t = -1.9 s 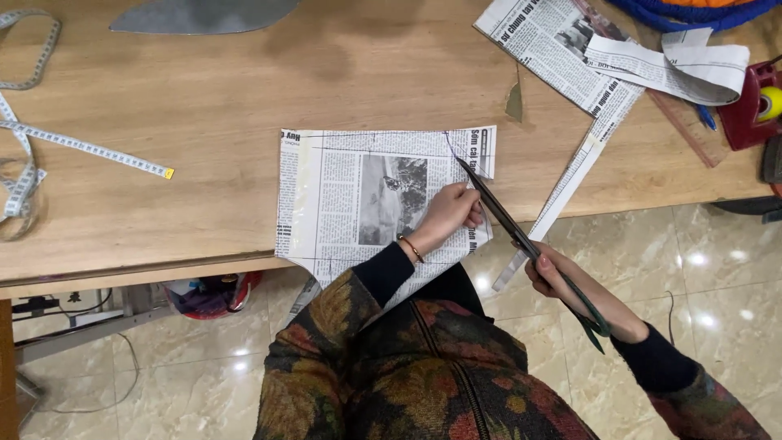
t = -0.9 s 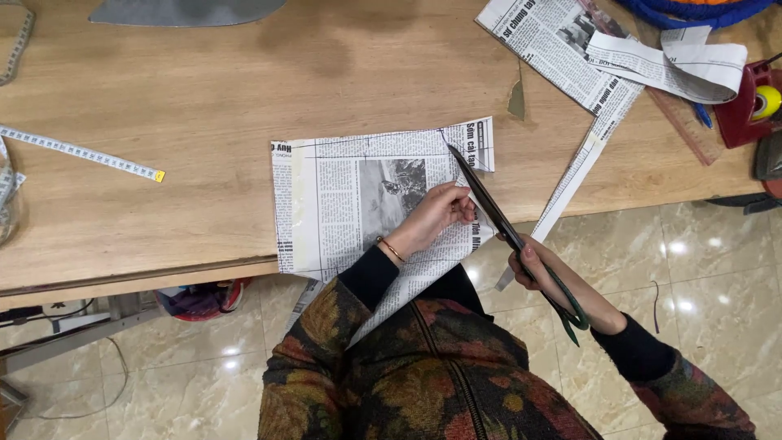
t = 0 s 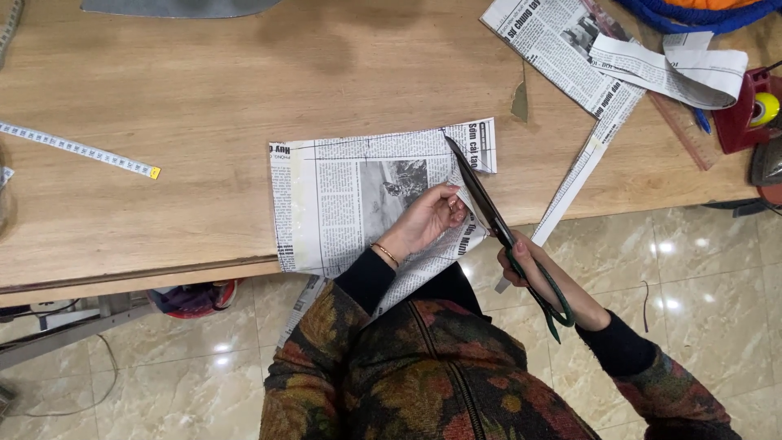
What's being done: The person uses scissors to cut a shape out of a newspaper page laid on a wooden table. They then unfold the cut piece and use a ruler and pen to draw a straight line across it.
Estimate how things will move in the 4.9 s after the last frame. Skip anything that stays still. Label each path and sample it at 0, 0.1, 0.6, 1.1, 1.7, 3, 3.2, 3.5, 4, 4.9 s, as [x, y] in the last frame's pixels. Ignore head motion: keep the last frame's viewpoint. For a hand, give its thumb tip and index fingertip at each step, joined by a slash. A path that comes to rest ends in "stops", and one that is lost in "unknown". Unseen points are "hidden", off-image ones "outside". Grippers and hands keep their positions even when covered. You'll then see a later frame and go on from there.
large green-handled scissors: [503, 235] [502, 235] [500, 233] [504, 242] [502, 265] [493, 268] [492, 268] [492, 269] [552, 176] [584, 88]
newspaper pattern piece: [381, 210] [381, 210] [377, 210] [372, 210] [369, 213] [370, 212] [369, 213] [369, 214] [359, 198] [372, 203]
left hand: [454, 185]/[447, 201] [452, 185]/[446, 201] [447, 186]/[442, 202] [451, 170]/[452, 171] [421, 149]/[424, 135] [420, 152]/[424, 134] [419, 152]/[424, 134] [421, 153]/[424, 134] [370, 252]/[369, 235] [337, 277]/[303, 254]
right hand: [517, 235]/[486, 242] [516, 233]/[485, 246] [512, 230]/[486, 245] [507, 233]/[485, 252] [497, 233]/[479, 256] [489, 233]/[467, 252] [490, 233]/[468, 252] [487, 232]/[467, 252] [525, 182]/[544, 179] [578, 116]/[602, 75]

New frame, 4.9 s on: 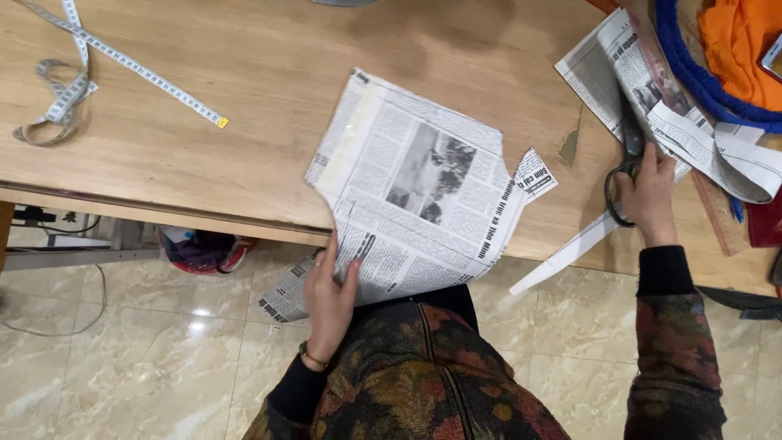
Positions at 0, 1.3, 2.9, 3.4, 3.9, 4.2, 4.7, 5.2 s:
large green-handled scissors: [632, 149] [649, 154] stops
newspaper pattern piece: [409, 202] [386, 147] [381, 150] [406, 186] [368, 142] [394, 131] [360, 129] [351, 135]
left hand: [359, 262]/[333, 232] [342, 149]/[302, 122] [284, 245]/[246, 226] [281, 239]/[274, 239] [360, 17]/outside [426, 182]/[417, 134] [413, 191]/[421, 155] [461, 252]/[450, 208]
right hand: [619, 174]/[651, 141] [478, 213]/[484, 193] [419, 224]/[424, 200] [440, 234]/[451, 220] [361, 290]/[353, 271] [398, 272]/[392, 249] [633, 181]/[647, 173] [637, 186]/[658, 172]

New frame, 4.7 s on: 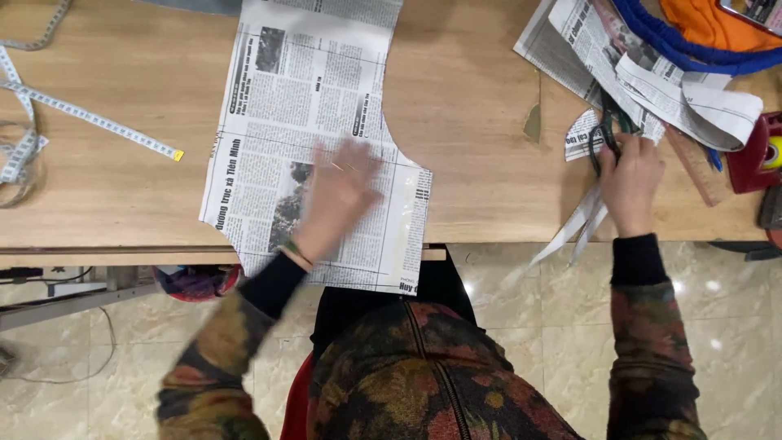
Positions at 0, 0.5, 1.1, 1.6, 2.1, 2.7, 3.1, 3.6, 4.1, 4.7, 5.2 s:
large green-handled scissors: [610, 116] [610, 115] [607, 108] [596, 116] [595, 115] [596, 115] [617, 91] [588, 136] [529, 248] [507, 246] [506, 243]
newspaper pattern piece: [315, 141] [308, 149] [309, 146] [302, 148] stops
left hand: [381, 194]/[382, 157] [438, 248]/[420, 206] [399, 211]/[405, 201] [377, 210]/[369, 178] [344, 208]/[333, 178] [411, 235]/[398, 201] [410, 232]/[404, 202] [424, 248]/[404, 207] [390, 233]/[402, 204] [407, 242]/[408, 200] [402, 245]/[413, 202]
right hand: [603, 148]/[616, 138] [609, 152]/[628, 135] [606, 147]/[624, 129] [590, 138]/[611, 120] [591, 136]/[607, 119] [594, 154]/[611, 130] [618, 134]/[646, 110] [600, 192]/[588, 150] [581, 244]/[537, 284] [553, 241]/[507, 274] [536, 248]/[495, 233]

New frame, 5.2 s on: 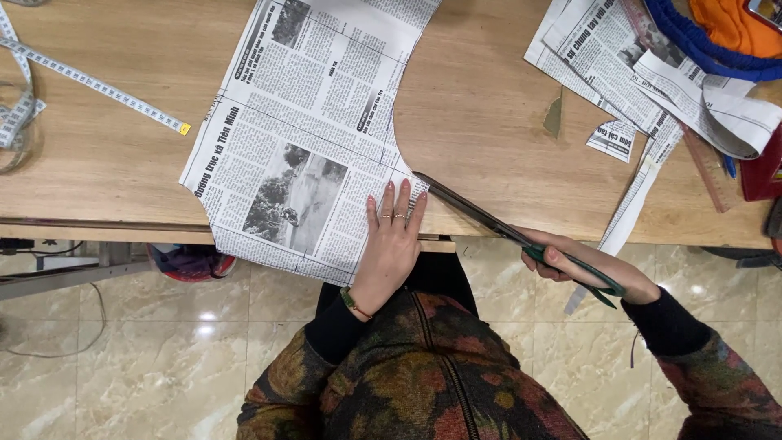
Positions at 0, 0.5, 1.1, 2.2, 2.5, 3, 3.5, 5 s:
large green-handled scissors: [523, 241] [521, 241] [517, 244] [503, 250] [500, 251] [497, 256] [495, 257] [480, 256]
right hand: [551, 247]/[506, 229] [545, 241]/[500, 226] [534, 244]/[494, 229] [520, 251]/[480, 244] [516, 255]/[479, 250] [510, 259]/[478, 243] [507, 262]/[477, 241] [493, 265]/[469, 243]

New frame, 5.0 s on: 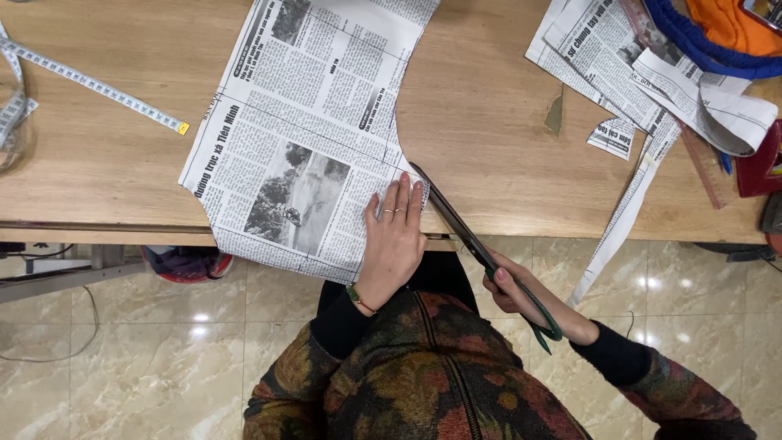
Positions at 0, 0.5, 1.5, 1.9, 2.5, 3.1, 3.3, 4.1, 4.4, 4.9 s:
large green-handled scissors: [483, 254] [480, 254] [558, 228] [541, 231] [552, 227] [624, 126] [638, 114] stops
newspaper pattern piece: [310, 131] [310, 131] [335, 124] [337, 124] [400, 123] stops
left hand: [414, 231]/[419, 185] [415, 231]/[420, 185] [446, 207]/[442, 174] [371, 266]/[384, 241] [470, 256]/[482, 230] [397, 265]/[402, 248] stops
right hand: [496, 263]/[470, 241] [492, 266]/[468, 242] [600, 234]/[547, 214] [583, 236]/[524, 220] [596, 235]/[536, 217] [599, 154]/[634, 116] [620, 147]/[652, 106] [575, 178]/[592, 138] [545, 196]/[560, 156] [532, 210]/[543, 171]

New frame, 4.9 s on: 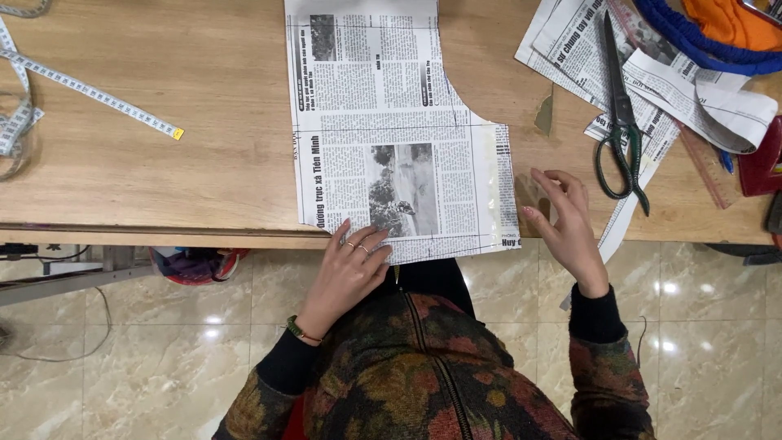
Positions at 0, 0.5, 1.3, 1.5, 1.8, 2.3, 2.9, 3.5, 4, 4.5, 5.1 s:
large green-handled scissors: [621, 110] [621, 110] [623, 112] [620, 110] [633, 103] [594, 218] [562, 288] [554, 296] [536, 283] [532, 282] [528, 280]
newspaper pattern piece: [389, 128] [382, 115] [358, 116] [365, 123] [384, 120] [368, 120] [370, 119] stops
left hand: [387, 266]/[389, 251] [388, 245]/[392, 229] [423, 255]/[396, 206] [425, 255]/[400, 218] [460, 254]/[448, 199] [471, 248]/[469, 207] [469, 235]/[494, 208] [489, 242]/[499, 204] [493, 244]/[484, 205] stops
right hand: [522, 210]/[531, 172] [546, 198]/[559, 164] [613, 152]/[641, 124] [610, 156]/[640, 128] [624, 155]/[653, 125] [620, 258]/[569, 229] [601, 314]/[534, 316] [596, 326]/[529, 316] [552, 305]/[521, 271] [537, 306]/[527, 274] [532, 304]/[527, 275]

